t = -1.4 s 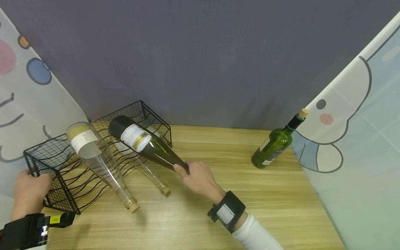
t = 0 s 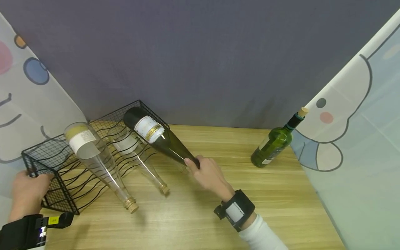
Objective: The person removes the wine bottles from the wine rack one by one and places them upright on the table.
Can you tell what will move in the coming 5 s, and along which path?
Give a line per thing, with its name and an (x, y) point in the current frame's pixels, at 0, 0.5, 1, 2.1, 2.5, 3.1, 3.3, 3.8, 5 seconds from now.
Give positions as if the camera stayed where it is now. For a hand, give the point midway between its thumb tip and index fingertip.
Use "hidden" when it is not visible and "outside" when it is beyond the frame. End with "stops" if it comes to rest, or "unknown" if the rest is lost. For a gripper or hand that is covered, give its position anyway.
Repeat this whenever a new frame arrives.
dark olive wine bottle with white and gold label: (160, 137) (174, 129) (186, 127) (211, 131) (215, 133) (217, 138) (216, 140) (215, 144) (215, 146)
right hand: (187, 166) (199, 162) (210, 159) (233, 162) (236, 163) (237, 166) (237, 168) (236, 171) (234, 173)

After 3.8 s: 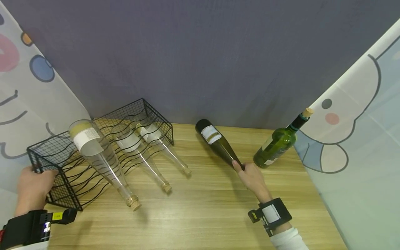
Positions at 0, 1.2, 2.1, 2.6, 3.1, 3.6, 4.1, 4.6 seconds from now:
dark olive wine bottle with white and gold label: (218, 143) (218, 145) (218, 144) (223, 142) (225, 147) (224, 148) (221, 155) (218, 154)
right hand: (238, 171) (236, 173) (240, 161) (261, 148) (263, 147) (255, 152) (229, 161) (220, 176)

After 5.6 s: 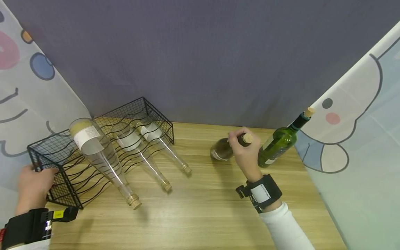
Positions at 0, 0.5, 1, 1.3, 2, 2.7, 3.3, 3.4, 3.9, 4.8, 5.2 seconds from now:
dark olive wine bottle with white and gold label: (227, 147) (230, 141) (226, 141) (224, 143) (233, 147) (239, 149) (248, 150) (252, 151) (262, 153) (279, 157) (284, 157)
right hand: (231, 138) (232, 119) (228, 122) (224, 124) (237, 122) (246, 127) (259, 128) (263, 128) (277, 130) (299, 130) (304, 134)

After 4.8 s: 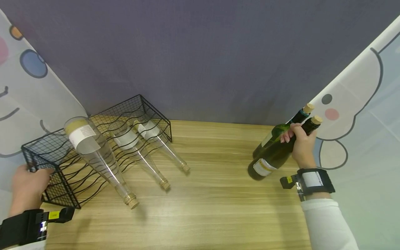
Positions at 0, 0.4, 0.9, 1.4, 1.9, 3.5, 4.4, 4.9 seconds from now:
dark olive wine bottle with white and gold label: (277, 154) (283, 155) (286, 155) stops
right hand: (298, 127) (303, 131) (307, 131) (306, 132) (305, 126) (230, 89) (141, 119) (118, 154)

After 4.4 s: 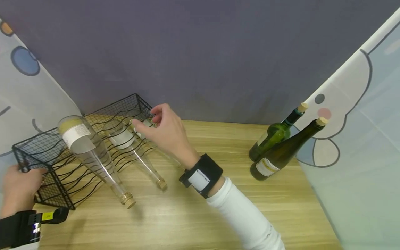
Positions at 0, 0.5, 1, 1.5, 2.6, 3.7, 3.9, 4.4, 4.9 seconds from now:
clear wine bottle with white and gold label: (93, 156) (93, 156) (93, 156) (94, 155) (94, 151) (96, 152) (98, 150) (102, 150) (107, 153)
right hand: (138, 118) (115, 153) (107, 175) (105, 188) (115, 180) (120, 186) (123, 185) (134, 179) (143, 177)

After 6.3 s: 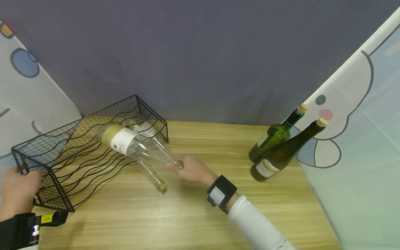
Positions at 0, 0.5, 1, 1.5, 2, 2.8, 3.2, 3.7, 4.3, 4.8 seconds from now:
clear wine bottle with white and gold label: (139, 146) (141, 148) (142, 147) (143, 147) (143, 140) (154, 131) (165, 124) (178, 122) (198, 121) (206, 124)
right hand: (171, 172) (174, 172) (173, 171) (174, 172) (174, 168) (187, 161) (197, 156) (207, 154) (223, 152) (230, 152)

